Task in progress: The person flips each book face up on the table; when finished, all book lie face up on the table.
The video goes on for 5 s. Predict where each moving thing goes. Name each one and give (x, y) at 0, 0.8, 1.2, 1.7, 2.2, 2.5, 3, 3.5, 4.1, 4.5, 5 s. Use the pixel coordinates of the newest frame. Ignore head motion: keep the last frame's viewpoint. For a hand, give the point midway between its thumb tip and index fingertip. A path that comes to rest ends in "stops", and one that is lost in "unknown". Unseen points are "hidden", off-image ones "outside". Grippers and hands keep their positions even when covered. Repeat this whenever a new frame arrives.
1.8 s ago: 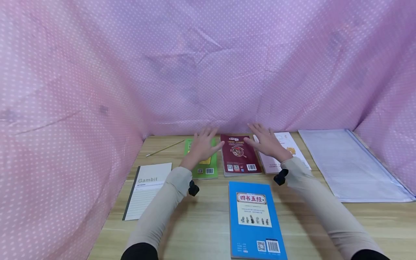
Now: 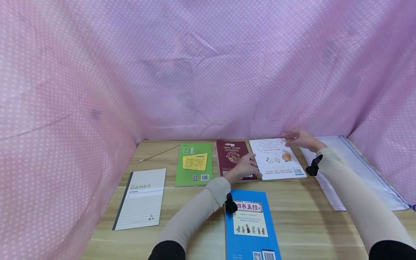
right hand: (285, 139) (285, 141) (284, 142) (285, 142) (284, 142) (285, 142) (285, 140) (287, 136) (288, 130) (286, 125) (284, 121)

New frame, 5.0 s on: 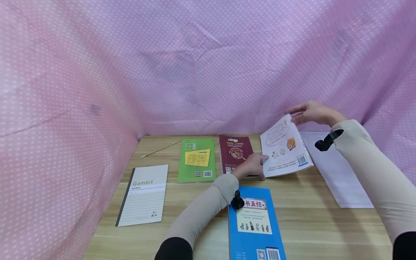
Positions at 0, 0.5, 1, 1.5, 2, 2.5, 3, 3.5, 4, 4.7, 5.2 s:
white book with orange cartoon cat cover: (285, 147) (283, 146) (281, 145) (276, 144) (273, 143) (269, 143) (264, 144) (260, 145) (258, 147) (261, 151) (267, 153)
left hand: (268, 169) (269, 168) (270, 168) (270, 167) (272, 160) (269, 143) (263, 140) (257, 141) (250, 144) (249, 152) (252, 158)
right hand: (290, 117) (287, 116) (282, 112) (277, 111) (273, 110) (266, 111) (262, 112) (258, 127) (257, 135) (264, 138) (271, 140)

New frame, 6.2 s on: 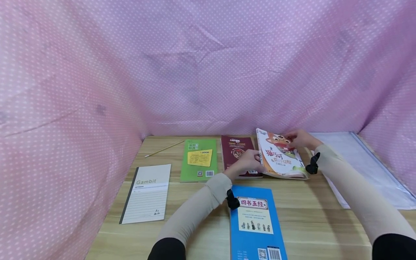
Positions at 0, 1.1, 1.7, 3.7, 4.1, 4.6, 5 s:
left hand: (266, 164) (267, 162) (268, 163) (252, 158) (238, 160) (228, 163) (225, 167)
right hand: (285, 142) (292, 141) (292, 140) (285, 139) (269, 140) (254, 140) (250, 141)

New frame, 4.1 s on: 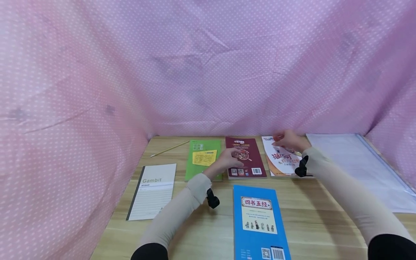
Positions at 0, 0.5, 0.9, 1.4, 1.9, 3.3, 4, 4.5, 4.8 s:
left hand: (242, 160) (233, 163) (229, 167) stops
right hand: (273, 141) (258, 140) (254, 141) stops

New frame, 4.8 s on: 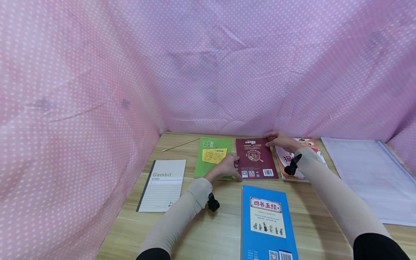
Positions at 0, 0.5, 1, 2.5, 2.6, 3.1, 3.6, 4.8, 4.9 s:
maroon illustrated book: (256, 158) (256, 157) (256, 154) (253, 152) (254, 151) (252, 151) (252, 151) (249, 149) (249, 149)
left hand: (241, 169) (241, 169) (241, 169) (242, 170) (242, 170) (243, 170) (244, 170) (249, 158) (248, 155)
right hand: (265, 141) (267, 136) (265, 130) (254, 123) (254, 123) (252, 122) (253, 122) (250, 120) (250, 120)

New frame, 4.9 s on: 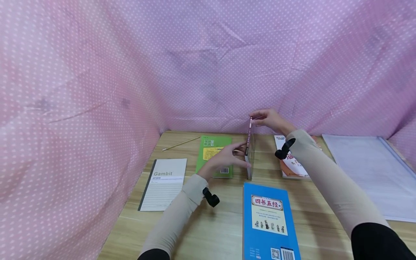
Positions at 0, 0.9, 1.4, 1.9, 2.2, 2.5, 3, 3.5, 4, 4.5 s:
maroon illustrated book: (250, 147) (244, 149) (241, 150) (242, 152) (243, 154) (246, 154) (253, 155) (255, 155) stops
left hand: (249, 153) (239, 148) (233, 148) (231, 151) (231, 155) (232, 156) (236, 160) (238, 162) stops
right hand: (250, 119) (244, 130) (242, 136) (242, 141) (244, 142) (248, 142) (256, 144) (261, 144) stops

